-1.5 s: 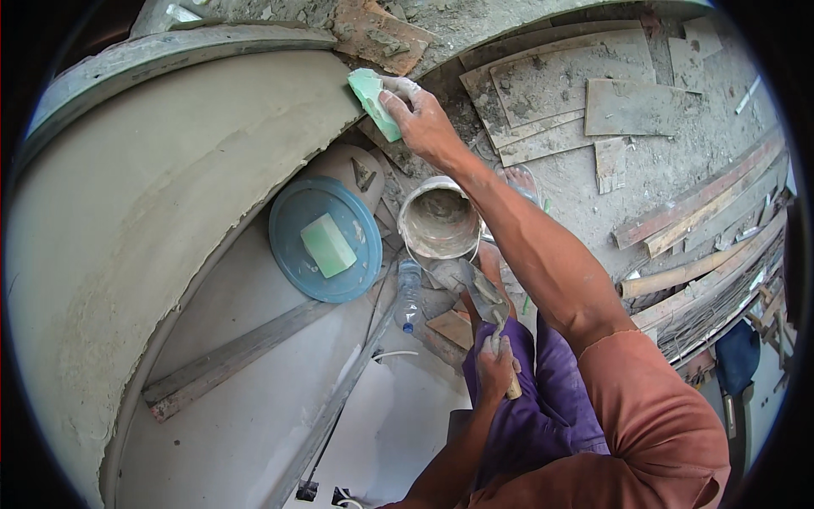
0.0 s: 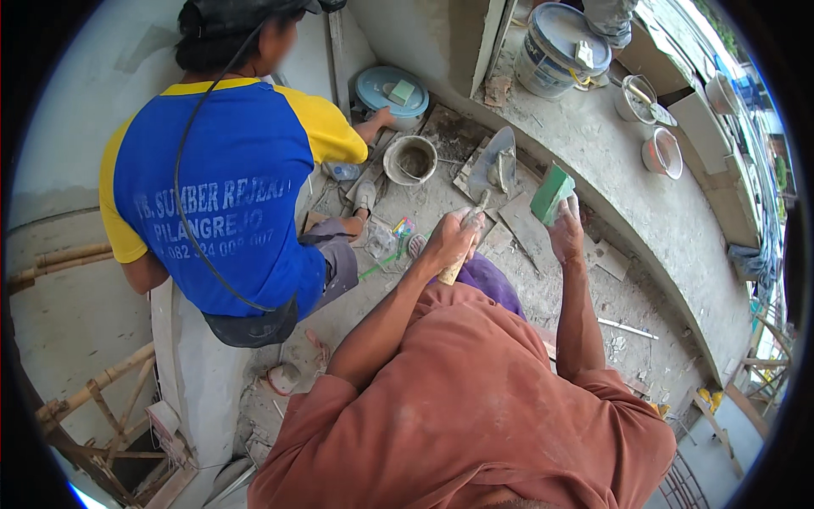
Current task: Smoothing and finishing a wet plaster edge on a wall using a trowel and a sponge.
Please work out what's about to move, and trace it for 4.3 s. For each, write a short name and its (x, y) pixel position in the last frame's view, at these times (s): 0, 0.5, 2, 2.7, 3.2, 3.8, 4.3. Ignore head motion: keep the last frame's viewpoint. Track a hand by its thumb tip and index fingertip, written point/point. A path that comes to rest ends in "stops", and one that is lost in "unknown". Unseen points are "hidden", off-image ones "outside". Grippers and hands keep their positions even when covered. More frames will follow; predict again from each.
green stepped foam sponge float: (552, 195) (573, 202) (547, 133) (567, 149) (556, 172) (606, 147) (561, 147)
steel trowel with wooden handle: (481, 204) (509, 199) (489, 178) (490, 176) (488, 173) (520, 166) (512, 169)
left hand: (482, 219)/(481, 229) (507, 206)/(507, 221) (476, 195)/(484, 209) (469, 201)/(479, 212) (472, 196)/(479, 208) (505, 183)/(508, 195) (497, 187)/(502, 204)
right hand: (565, 204)/(563, 186) (586, 212)/(584, 190) (554, 177)/(559, 129) (568, 186)/(572, 140) (560, 185)/(563, 159) (625, 165)/(612, 137) (573, 169)/(572, 137)

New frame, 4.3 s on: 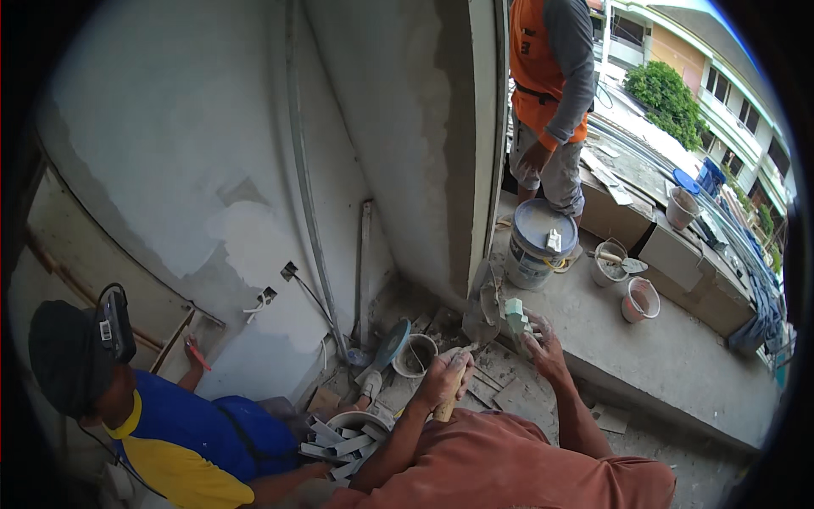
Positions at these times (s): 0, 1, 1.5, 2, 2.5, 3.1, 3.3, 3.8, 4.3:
green stepped foam sponge float: (516, 322) (522, 370) (516, 370) (482, 325) (468, 306) (474, 299) (473, 302) (470, 286) (471, 304)
steel trowel with wooden handle: (476, 341) (396, 337) (395, 328) (404, 383) (385, 403) (385, 399) stops
left hand: (465, 354)/(470, 366) (392, 345)/(399, 354) (392, 336)/(393, 338) (395, 391)/(396, 393) (378, 408)/(378, 413) (378, 405)/(378, 409) stops
right hand: (525, 335)/(525, 313) (526, 365)/(523, 372) (518, 366)/(518, 372) (486, 325)/(486, 328) (470, 307)/(472, 305) (476, 300)/(478, 299) (474, 303)/(476, 301) (474, 289)/(476, 286) (472, 304)/(475, 301)

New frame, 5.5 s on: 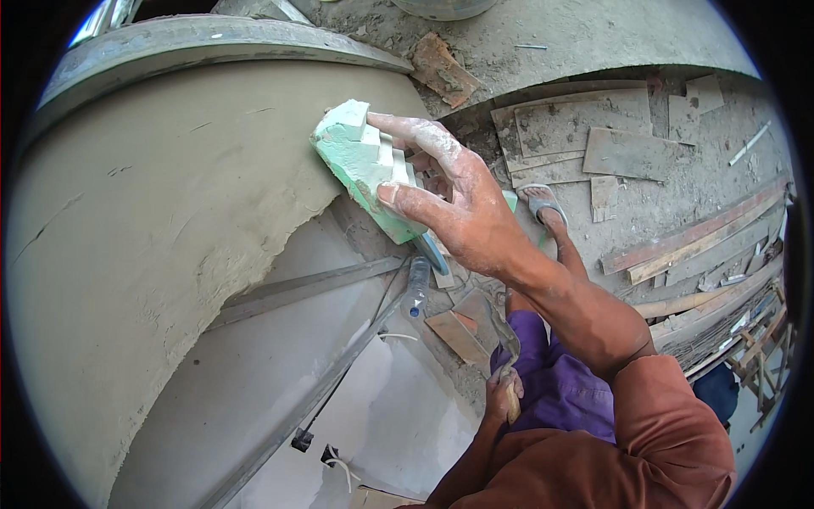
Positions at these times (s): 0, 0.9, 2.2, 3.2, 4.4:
green stepped foam sponge float: (365, 168) (369, 155) (436, 112) (525, 257) (398, 115)
steel trowel with wooden handle: (507, 344) (508, 349) (497, 346) (432, 347) (485, 363)
left hand: (511, 373)/(515, 374) (514, 371)/(517, 372) (504, 358)/(506, 359) (457, 365)/(455, 366) (495, 376)/(495, 377)
right hand: (389, 198)/(382, 126) (396, 193)/(375, 130) (447, 139)/(426, 84) (537, 295)/(532, 228) (426, 152)/(372, 118)

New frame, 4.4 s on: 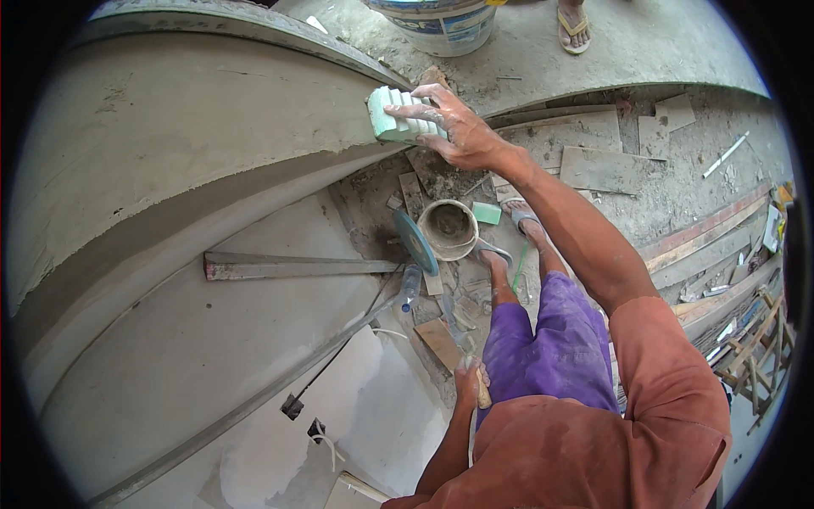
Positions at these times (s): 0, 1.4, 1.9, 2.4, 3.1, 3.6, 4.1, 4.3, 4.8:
green stepped foam sponge float: (402, 115) (364, 115) (403, 113) (340, 109) (330, 114) (375, 90) (496, 161) (536, 257) (469, 311)
steel trowel with wooden handle: (468, 347) (464, 345) (466, 348) (466, 346) (462, 339) (447, 314) (431, 319) (427, 315) (404, 334)
left hand: (477, 359)/(478, 361) (476, 357)/(477, 359) (478, 359)/(478, 361) (478, 356)/(478, 359) (476, 349)/(476, 352) (455, 328)/(462, 332) (437, 348)/(458, 331) (443, 350)/(460, 326) (441, 362)/(442, 349)
right hand: (418, 141)/(387, 114) (395, 145)/(356, 108) (421, 134)/(391, 113) (379, 141)/(336, 113) (381, 145)/(331, 110) (406, 125)/(364, 72) (516, 175)/(489, 116) (553, 286)/(532, 208) (495, 348)/(460, 311)

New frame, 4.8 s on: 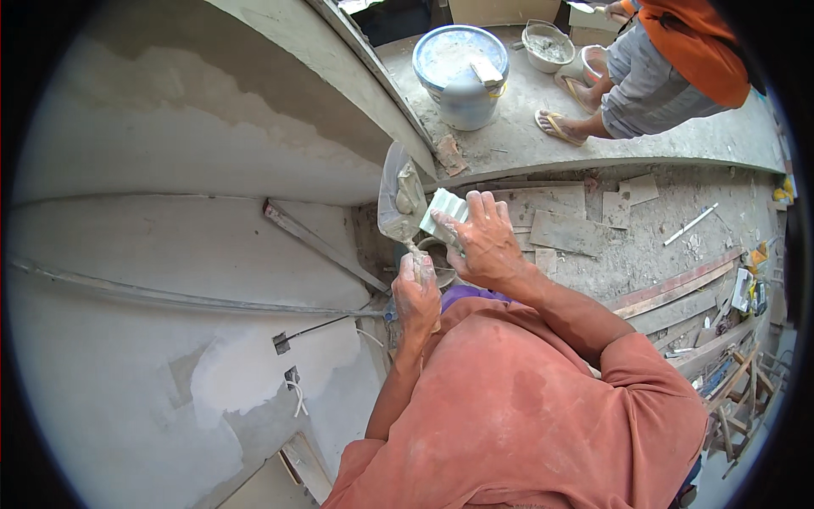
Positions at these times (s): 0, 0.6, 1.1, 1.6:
green stepped foam sponge float: (446, 218) (435, 161) (403, 135) (410, 130)
steel trowel with wooden handle: (408, 238) (389, 317) (432, 349) (435, 345)
left hand: (426, 257)/(426, 259) (386, 321)/(396, 321) (434, 352)/(442, 356) (439, 350)/(446, 352)
right hand: (458, 250)/(442, 215) (448, 169)/(439, 139) (416, 158)/(403, 128) (427, 151)/(407, 127)

